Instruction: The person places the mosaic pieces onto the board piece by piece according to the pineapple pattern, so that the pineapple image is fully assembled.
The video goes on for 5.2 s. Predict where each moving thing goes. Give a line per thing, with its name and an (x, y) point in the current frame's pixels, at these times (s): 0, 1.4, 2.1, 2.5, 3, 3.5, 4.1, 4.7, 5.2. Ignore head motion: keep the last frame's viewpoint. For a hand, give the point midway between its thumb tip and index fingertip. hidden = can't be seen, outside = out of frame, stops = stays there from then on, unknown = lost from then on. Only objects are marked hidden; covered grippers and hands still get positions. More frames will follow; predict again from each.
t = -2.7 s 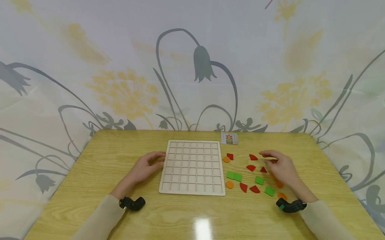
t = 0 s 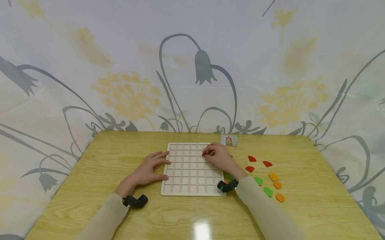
red triangle mosaic piece: (204, 154) (193, 154) stops
orange square mosaic piece: (274, 177) (274, 177) (274, 177) (274, 177) (274, 177) (274, 178) (279, 168) (259, 157) (224, 154)
right hand: (206, 155) (194, 154) (220, 148) (259, 154) (277, 168) (272, 174) (278, 167) (260, 156) (225, 154)

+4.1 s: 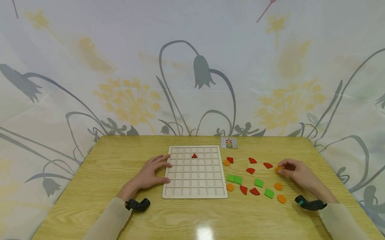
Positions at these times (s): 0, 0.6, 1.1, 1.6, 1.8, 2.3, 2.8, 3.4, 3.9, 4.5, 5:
orange square mosaic piece: (279, 169) (259, 158) (224, 156) (197, 158) (195, 158) stops
right hand: (278, 168) (260, 158) (225, 156) (199, 159) (196, 159) (196, 161) (196, 162) (196, 162) (196, 162) (205, 154) (244, 151)

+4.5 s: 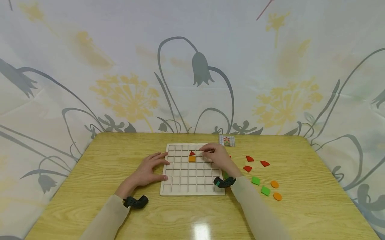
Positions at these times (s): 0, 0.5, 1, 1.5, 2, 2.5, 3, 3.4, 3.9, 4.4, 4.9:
red quarter-circle mosaic piece: (250, 159) (250, 159) (250, 159) (249, 158) (250, 154) (229, 152) (208, 153) (205, 152) (199, 156) stops
right hand: (203, 152) (241, 150) (256, 155) (249, 157) (249, 154) (230, 153) (209, 153) (203, 152) (201, 156) stops

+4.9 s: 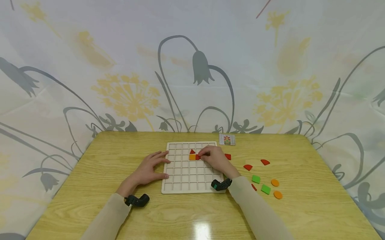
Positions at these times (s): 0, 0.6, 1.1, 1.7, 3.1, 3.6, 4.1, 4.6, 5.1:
red quarter-circle mosaic piece: (229, 157) (229, 157) (229, 157) hidden (230, 154) (231, 148) (216, 147) (197, 150) (186, 154)
right hand: (200, 157) (199, 158) (195, 155) (207, 149) (230, 154) (230, 148) (217, 146) (198, 149) (188, 153)

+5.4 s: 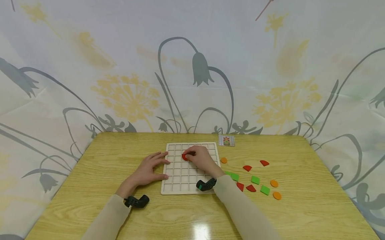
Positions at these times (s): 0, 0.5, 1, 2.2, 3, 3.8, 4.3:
orange round mosaic piece: (224, 160) (224, 160) (224, 160) (224, 160) (225, 160) (223, 154) (203, 159)
right hand: (186, 155) (187, 156) (185, 157) (226, 154) (226, 158) (223, 153) (205, 158)

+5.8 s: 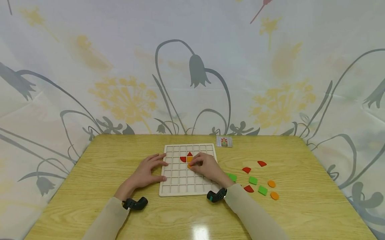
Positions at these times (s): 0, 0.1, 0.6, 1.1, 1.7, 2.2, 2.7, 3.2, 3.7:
red quarter-circle mosaic piece: (262, 163) (262, 163) (262, 163) (262, 163) (262, 163) (262, 163) (260, 160) (235, 156) (206, 160)
right hand: (191, 167) (191, 167) (199, 159) (235, 154) (260, 159) (260, 162) (258, 158) (235, 154) (207, 159)

